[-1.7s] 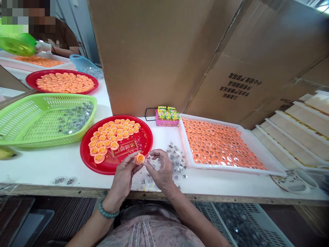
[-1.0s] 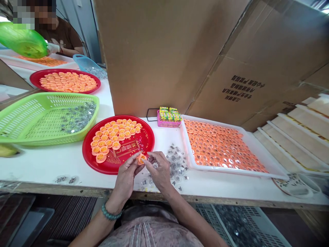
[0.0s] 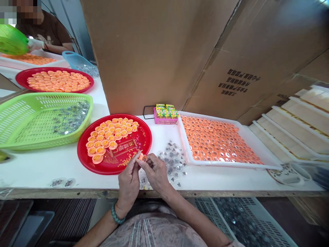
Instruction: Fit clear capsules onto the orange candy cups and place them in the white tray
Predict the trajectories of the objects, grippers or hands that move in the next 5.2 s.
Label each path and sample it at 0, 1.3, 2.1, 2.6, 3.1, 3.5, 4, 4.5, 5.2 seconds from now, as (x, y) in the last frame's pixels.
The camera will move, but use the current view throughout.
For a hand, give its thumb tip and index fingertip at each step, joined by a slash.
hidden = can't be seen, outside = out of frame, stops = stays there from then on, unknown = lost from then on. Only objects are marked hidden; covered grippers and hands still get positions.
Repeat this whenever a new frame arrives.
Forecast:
orange candy cup: (141, 157) (146, 164) (226, 128) hidden hidden hidden hidden hidden hidden
clear capsule: (142, 156) (147, 163) hidden hidden hidden hidden hidden hidden hidden
orange candy cup: (134, 128) (134, 128) (134, 128) (134, 128) (134, 128) (134, 128) (136, 131) (135, 143) (130, 158)
left hand: (138, 163)/(139, 153) (153, 167)/(142, 153) unknown
right hand: (140, 161)/(143, 165) (148, 163)/(147, 163) (227, 124)/(224, 129) unknown

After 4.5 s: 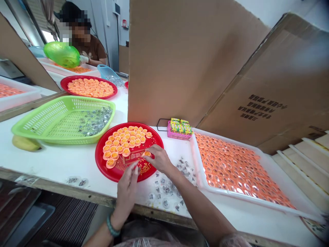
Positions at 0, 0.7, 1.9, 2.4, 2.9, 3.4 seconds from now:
orange candy cup: (148, 154) (141, 169) (142, 169) (147, 171) (148, 174) (150, 172)
left hand: (138, 171)/(139, 163) (145, 166)/(143, 164) (143, 165)/(143, 165) (150, 170)/(149, 167) (154, 175)/(153, 168) (157, 176)/(157, 169)
right hand: (144, 156)/(144, 151) (170, 161)/(168, 161) (169, 166)/(166, 164) (156, 174)/(155, 172) (155, 172)/(150, 166) (155, 179)/(150, 170)

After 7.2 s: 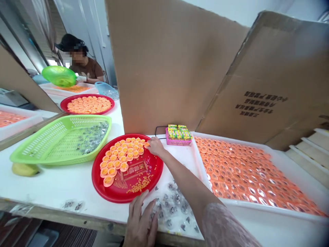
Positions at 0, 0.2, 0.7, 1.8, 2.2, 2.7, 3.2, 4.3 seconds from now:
orange candy cup: (147, 145) (147, 148) (136, 183) (131, 179) (129, 177) (129, 179) (126, 181) (137, 184)
left hand: (151, 213)/(157, 204) (151, 216)/(155, 205) (129, 177)/(135, 173) (128, 178)/(130, 174) (127, 177)/(128, 172) (125, 179)/(127, 175) (125, 180)/(126, 176) (136, 183)/(136, 180)
right hand: (146, 147)/(148, 144) (147, 150)/(149, 147) (138, 187)/(133, 180) (146, 178)/(145, 180) (145, 175)/(141, 177) (144, 183)/(141, 184) (143, 179)/(141, 181) (156, 189)/(157, 193)

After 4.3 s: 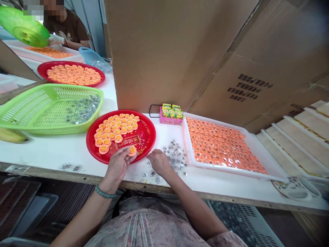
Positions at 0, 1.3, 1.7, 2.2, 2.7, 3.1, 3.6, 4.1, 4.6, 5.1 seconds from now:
orange candy cup: (132, 151) (133, 153) (137, 153) (138, 151) (139, 150) (139, 152) (138, 151) (140, 153) stops
clear capsule: hidden (136, 150) (138, 150) (138, 150) (139, 149) (140, 151) (139, 150) (141, 152) stops
left hand: (131, 149)/(131, 147) (133, 152)/(136, 149) (138, 151)/(139, 148) (136, 149)/(139, 147) (140, 152)/(140, 148) (140, 152)/(139, 149) (140, 152)/(139, 148) (137, 152)/(138, 149) (142, 154)/(142, 149) (141, 152)/(140, 149)
right hand: (149, 156)/(149, 160) (136, 152)/(137, 152) (140, 150)/(138, 149) (139, 154)/(139, 149) (142, 154)/(139, 147) (142, 156)/(138, 149) (142, 155)/(140, 149) (141, 157)/(141, 149) (144, 157)/(140, 152) (145, 150)/(142, 148)

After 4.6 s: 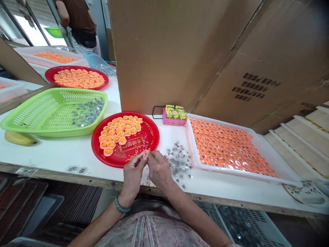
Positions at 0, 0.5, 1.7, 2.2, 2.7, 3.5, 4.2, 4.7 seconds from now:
orange candy cup: (147, 154) (146, 155) (252, 139) hidden hidden hidden hidden hidden
orange candy cup: (138, 128) (138, 128) (138, 128) (138, 128) (138, 128) (139, 131) (131, 147) (132, 145)
right hand: (148, 160)/(144, 155) (149, 152)/(146, 151) (255, 133)/(251, 136) unknown

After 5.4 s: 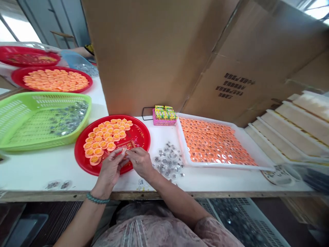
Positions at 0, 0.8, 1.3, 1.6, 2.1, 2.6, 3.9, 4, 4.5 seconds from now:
orange candy cup: (125, 153) (129, 155) (131, 160) (137, 163) (132, 161) (132, 158) (135, 161) stops
clear capsule: hidden hidden (160, 151) (153, 151) (137, 156) (136, 159) (143, 161) (144, 160) (145, 158)
left hand: (128, 152)/(124, 149) (124, 153)/(126, 150) (130, 158)/(129, 155) (138, 159)/(136, 158) (137, 160)/(131, 158) (137, 158)/(131, 155) (139, 164)/(133, 157) stops
right hand: (130, 156)/(124, 153) (161, 151)/(161, 151) (161, 151)/(158, 149) (153, 151)/(152, 149) (139, 156)/(136, 153) (139, 164)/(134, 159) (145, 158)/(147, 155) stops

